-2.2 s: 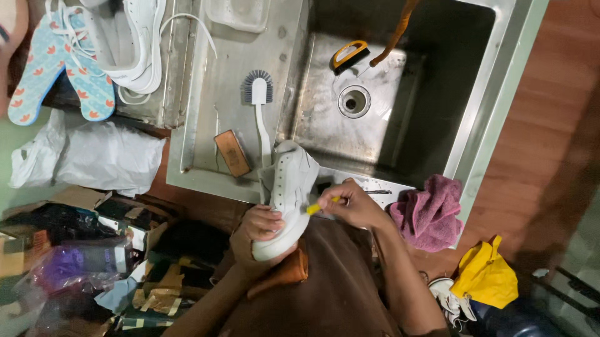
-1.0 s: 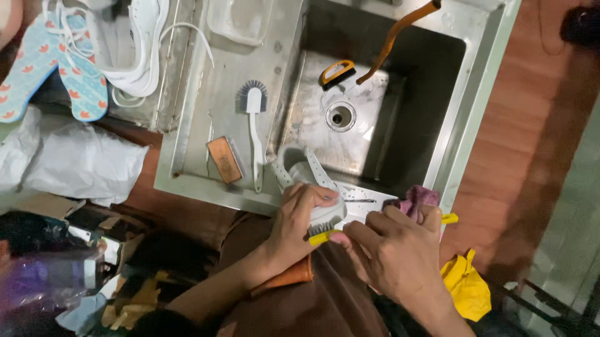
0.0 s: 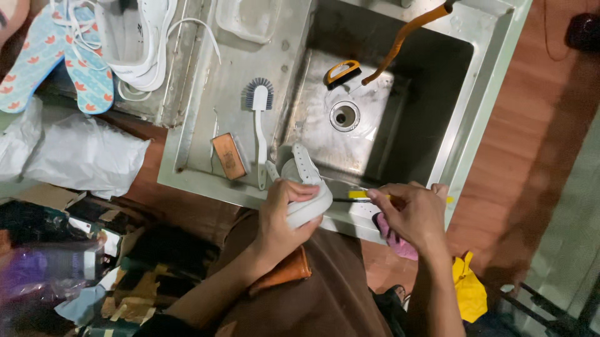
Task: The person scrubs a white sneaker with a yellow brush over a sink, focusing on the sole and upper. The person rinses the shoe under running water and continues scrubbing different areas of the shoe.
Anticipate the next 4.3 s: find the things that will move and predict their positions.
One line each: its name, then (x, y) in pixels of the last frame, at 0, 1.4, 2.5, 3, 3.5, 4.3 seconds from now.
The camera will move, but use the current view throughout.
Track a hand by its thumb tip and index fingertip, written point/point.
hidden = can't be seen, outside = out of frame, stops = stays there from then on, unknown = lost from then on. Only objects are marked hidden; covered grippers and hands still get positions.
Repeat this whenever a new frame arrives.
white sneaker: (304, 184) (294, 185) (286, 152) (292, 126) (288, 138) (296, 138)
yellow long-handled brush: (392, 197) (343, 203) (348, 151) (424, 111) (371, 141) (352, 173)
left hand: (323, 208)/(311, 203) (316, 213)/(296, 209) (220, 221)/(202, 181) (256, 169)/(257, 126) (270, 184)/(271, 150) (281, 178)/(278, 156)
right hand: (364, 204)/(364, 209) (326, 211)/(329, 216) (390, 136)/(361, 136) (412, 121)/(404, 111) (366, 146)/(364, 148) (344, 159)/(342, 159)

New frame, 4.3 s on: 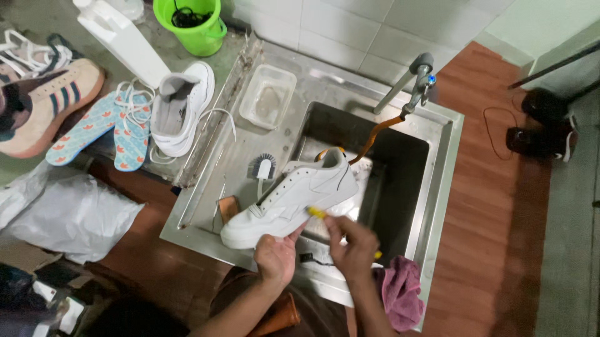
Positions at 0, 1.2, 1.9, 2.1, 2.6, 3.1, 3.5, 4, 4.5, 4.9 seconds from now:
white sneaker: (292, 201) (290, 195) (289, 206) (289, 204) (289, 200) (290, 202) (298, 188) (293, 193) (287, 191) (282, 212)
yellow long-handled brush: (339, 229) (318, 233) (361, 221) (348, 227) (358, 224) (363, 219) (318, 231) (323, 229) (320, 227) (407, 198)
left hand: (278, 234)/(276, 216) (270, 235)/(271, 201) (275, 246)/(270, 202) (276, 245)/(269, 203) (273, 248)/(260, 201) (277, 246)/(264, 201) (278, 218)/(284, 215) (276, 222)/(280, 208) (274, 227)/(274, 213) (255, 182)/(258, 176)
right hand: (332, 217)/(331, 218) (316, 224)/(315, 226) (337, 210)/(339, 212) (330, 214)/(332, 216) (348, 210)/(353, 213) (346, 206)/(350, 210) (312, 222)/(314, 228) (313, 217)/(317, 219) (313, 213)/(317, 216) (407, 204)/(409, 199)

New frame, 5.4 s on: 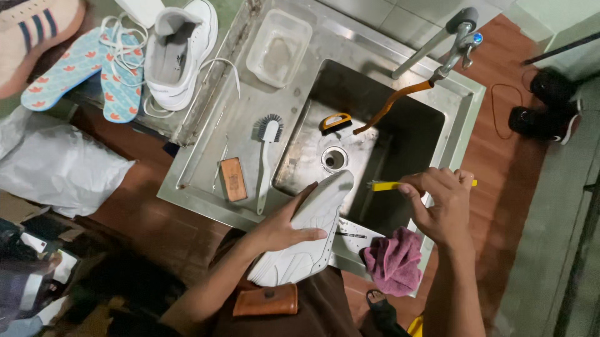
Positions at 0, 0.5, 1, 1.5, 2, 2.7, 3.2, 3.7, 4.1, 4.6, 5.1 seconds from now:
yellow long-handled brush: (415, 184) (389, 188) (380, 187) (365, 205) (374, 195) (397, 178) (373, 197) (380, 187) (354, 210) (358, 204) (387, 177)
left hand: (327, 235)/(316, 182) (328, 241)/(321, 187) (331, 244)/(323, 190) (330, 242)/(322, 187) (328, 243)/(323, 192) (324, 245)/(322, 189) (326, 239)/(320, 186) stops
right hand: (399, 182)/(400, 187) (358, 197)/(362, 203) (351, 198)/(358, 200) (341, 208)/(348, 210) (351, 199)/(356, 203) (376, 184)/(377, 190) (338, 206)/(349, 210) (343, 196)/(350, 202) (337, 205)/(343, 211) (340, 200)/(346, 202) (366, 177)/(368, 185)

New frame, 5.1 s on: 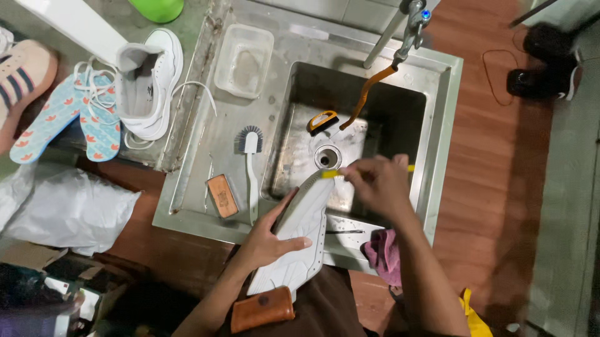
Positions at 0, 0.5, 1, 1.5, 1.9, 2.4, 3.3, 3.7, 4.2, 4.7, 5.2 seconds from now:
white sneaker: (296, 234) (297, 228) (297, 209) (280, 223) (280, 223) (265, 221) (271, 245) (274, 242) (274, 239) (274, 239) (269, 246)
yellow long-handled brush: (364, 171) (363, 154) (349, 202) (333, 210) (319, 223) (304, 208) (311, 221) (312, 212) (309, 227) (315, 215) (302, 230)
left hand: (310, 244)/(297, 192) (297, 252)/(297, 180) (311, 237)/(303, 190) (297, 222)/(296, 199) (303, 228)/(292, 201) (280, 228)/(272, 200) (288, 252)/(274, 226) (287, 255)/(279, 229) (289, 258)/(282, 229) (289, 256)/(282, 231) (285, 263)/(272, 235)
right hand: (342, 174)/(346, 182) (360, 163)/(358, 159) (309, 214)/(311, 181) (333, 220)/(326, 203) (299, 228)/(305, 229) (285, 216)/(287, 217) (290, 233)/(295, 235) (284, 241)/(295, 242) (278, 256)/(297, 254) (287, 245)/(297, 243) (282, 243)/(285, 248)

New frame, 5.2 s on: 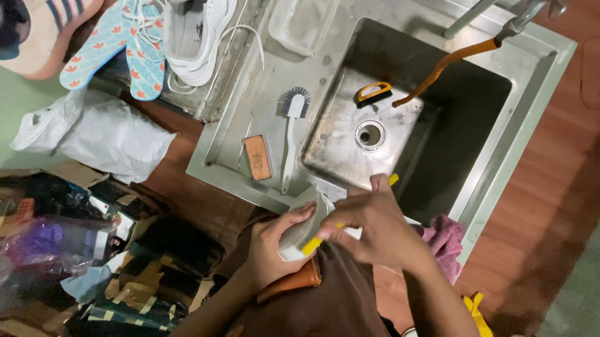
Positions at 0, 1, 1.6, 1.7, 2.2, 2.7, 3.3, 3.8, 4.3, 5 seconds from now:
white sneaker: (305, 225) (288, 227) (288, 231) (291, 230) (289, 230) (286, 229) (286, 228) (290, 226) (291, 226) (309, 221)
yellow long-handled brush: (345, 217) (316, 226) (322, 216) (329, 206) (322, 218) (315, 225) (325, 216) (314, 232) (316, 231) (383, 174)
left hand: (319, 245)/(310, 214) (293, 253)/(275, 229) (293, 261)/(279, 237) (293, 261)/(279, 238) (290, 259)/(279, 236) (288, 257)/(276, 233) (288, 257)/(276, 231) (293, 257)/(281, 234) (295, 258)/(282, 237) (248, 245)/(264, 198)
right hand: (321, 226)/(323, 231) (304, 227)/(302, 227) (305, 219)/(302, 219) (305, 219)/(303, 223) (302, 224)/(300, 226) (304, 225)/(303, 229) (308, 230)/(306, 234) (298, 238)/(295, 243) (302, 235)/(295, 238) (398, 201)/(380, 189)

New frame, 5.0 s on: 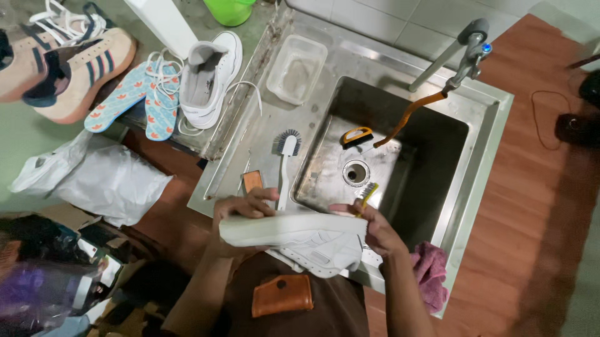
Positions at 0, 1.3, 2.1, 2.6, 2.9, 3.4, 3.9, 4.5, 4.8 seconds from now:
white sneaker: (300, 239) (302, 193) (332, 211) (333, 201) (335, 202) (332, 184) (324, 176) (325, 177) (321, 171)
yellow long-handled brush: (365, 199) (340, 213) (372, 216) (378, 215) (387, 227) (381, 224) (401, 203) (380, 198) (344, 209)
left hand: (247, 255)/(261, 213) (292, 152)/(306, 157) (330, 246)/(329, 233) (315, 231)/(310, 213) (309, 236)/(286, 218) (266, 197)/(269, 182) (274, 201)/(266, 174) (285, 207)/(267, 176) (284, 202)/(265, 177)
right hand: (379, 222)/(364, 214) (313, 236)/(326, 201) (351, 199)/(365, 190) (368, 199)/(379, 198) (391, 200)/(387, 207) (376, 190)/(390, 201) (410, 220)/(411, 203) (360, 191)/(361, 197) (332, 201)/(331, 209)

